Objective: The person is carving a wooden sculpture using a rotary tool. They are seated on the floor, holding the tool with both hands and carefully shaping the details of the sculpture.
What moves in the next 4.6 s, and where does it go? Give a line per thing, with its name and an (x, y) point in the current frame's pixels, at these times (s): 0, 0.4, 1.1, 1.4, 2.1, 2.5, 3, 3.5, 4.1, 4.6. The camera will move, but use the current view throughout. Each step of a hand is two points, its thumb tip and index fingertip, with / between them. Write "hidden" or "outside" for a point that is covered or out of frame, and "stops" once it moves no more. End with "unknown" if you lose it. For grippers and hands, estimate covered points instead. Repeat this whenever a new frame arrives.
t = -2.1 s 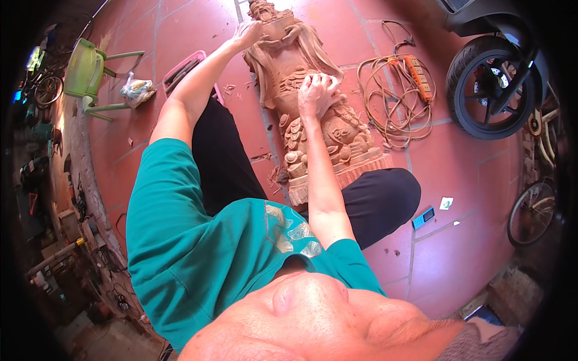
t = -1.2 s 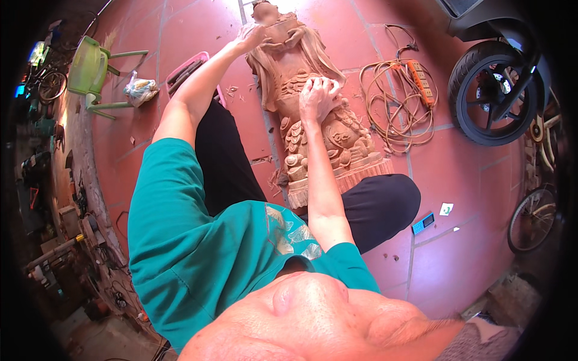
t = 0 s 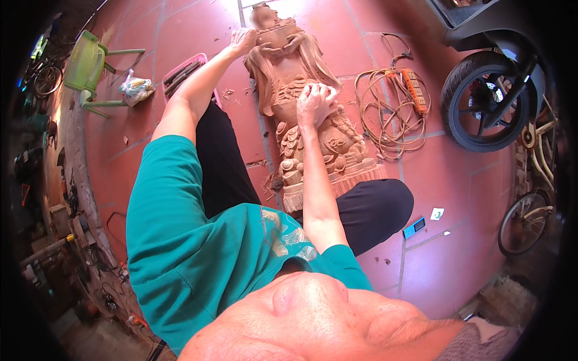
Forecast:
left hand: (255, 35)/(253, 36) (265, 40)/(264, 39) (261, 41)/(262, 39) (270, 40)/(268, 40) (264, 43)/(263, 42) (262, 34)/(261, 34) (261, 33)/(261, 36) (259, 34)/(260, 35) (266, 36)/(265, 39) (269, 39)/(268, 40)

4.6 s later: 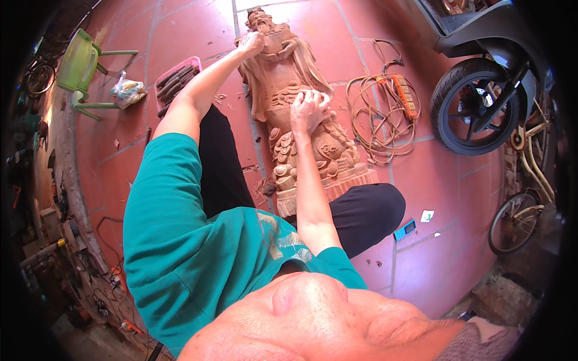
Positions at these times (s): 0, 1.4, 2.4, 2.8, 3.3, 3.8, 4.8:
left hand: (261, 43)/(260, 44) (262, 35)/(262, 36) (275, 44)/(276, 44) (275, 51)/(273, 52) (273, 48)/(274, 47) (263, 43)/(263, 43) (259, 40)/(256, 42)

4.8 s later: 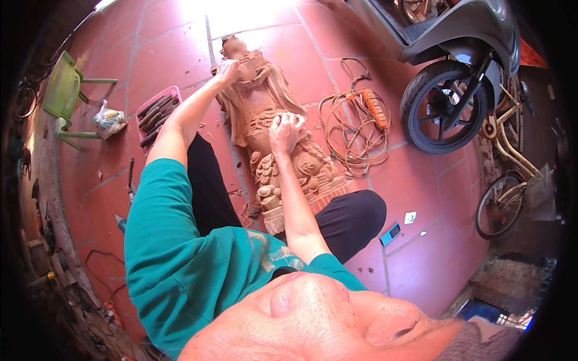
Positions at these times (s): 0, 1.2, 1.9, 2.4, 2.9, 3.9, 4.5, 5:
left hand: (236, 68)/(234, 70) (236, 70)/(234, 74) (232, 73)/(231, 74) (233, 71)/(233, 71) (221, 83)/(223, 83) (137, 85)/(135, 86) (142, 104)/(140, 104) (133, 108)/(132, 108)

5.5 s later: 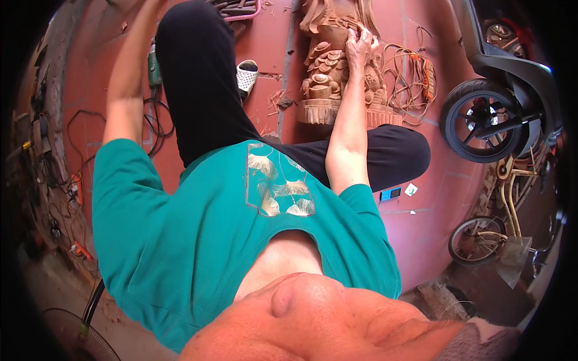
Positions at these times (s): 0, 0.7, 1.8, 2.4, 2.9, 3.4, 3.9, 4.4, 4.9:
green rotary tool with silver collar: (154, 69) (154, 69) (154, 69) (154, 69) (154, 69) (158, 60) (159, 63) (173, 19) (252, 9)
dark-handled carving chisel: (168, 23) (168, 23) (173, 19) outside hidden hidden hidden hidden hidden
left hand: (196, 4)/(194, 3) (239, 91)/(237, 89) (173, 32)/(172, 30) (183, 10)/(180, 4) (179, 14)/(176, 8) (170, 68)/(153, 68) (168, 63)/(165, 66) (175, 32)/(174, 33) (234, 25)/(233, 22)
right hand: (354, 33)/(363, 29) (358, 34)/(369, 29) (358, 42)/(369, 34) (359, 43)/(370, 35) (358, 39)/(369, 31) (357, 38)/(367, 32) (400, 50)/(400, 46) (408, 57)/(408, 51) (251, 135)/(251, 132)

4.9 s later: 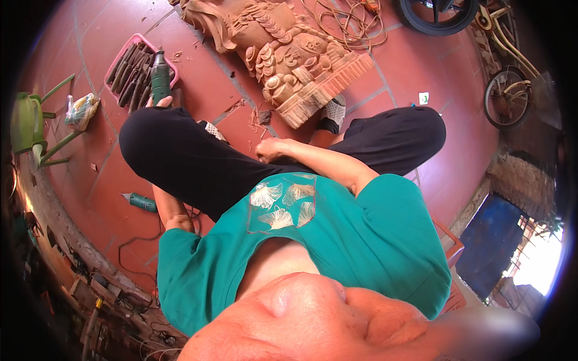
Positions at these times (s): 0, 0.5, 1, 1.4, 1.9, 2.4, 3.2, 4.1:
green rotary tool with silver collar: (160, 81) (183, 60) (187, 53) (169, 58) (195, 53) (235, 28) (225, 29) (234, 34)
left hand: (161, 104)/(159, 101) (182, 84)/(182, 74) (181, 78)/(182, 63) (159, 89)/(159, 63) (179, 88)/(182, 44) (174, 66)/(186, 28) (180, 65)/(195, 29) (193, 64)/(196, 41)
right hand: (256, 163)/(254, 160) (273, 183)/(268, 185) (279, 188)/(270, 185) (219, 135)/(215, 132) (190, 49)/(179, 46) (243, 17)/(235, 14) (241, 17)/(229, 17) (234, 18)/(226, 19)

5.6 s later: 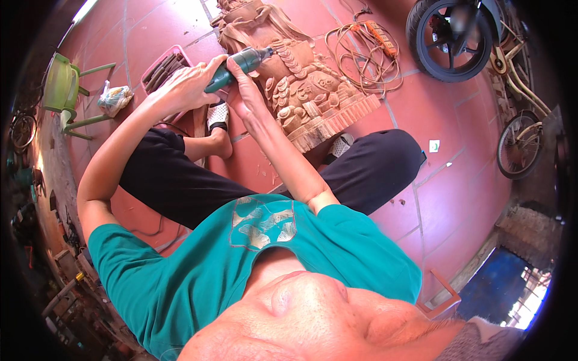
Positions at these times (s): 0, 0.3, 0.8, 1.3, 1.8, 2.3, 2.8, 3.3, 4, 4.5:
green rotary tool with silver collar: (235, 69) (222, 62) (227, 50) (236, 42) (238, 43) (239, 44) (238, 45) stops
left hand: (214, 98)/(222, 56) (202, 88)/(212, 50) (203, 70)/(219, 37) (218, 55)/(232, 29) (219, 58)/(235, 32) (220, 57)/(238, 32) (217, 57)/(235, 34) stops
right hand: (229, 59)/(223, 60) (217, 56)/(208, 57) (222, 45)/(210, 49) (235, 37)/(227, 38) (238, 40)/(226, 41) (240, 41)/(229, 42) (238, 42)/(228, 43) (237, 46)/(226, 46) stops

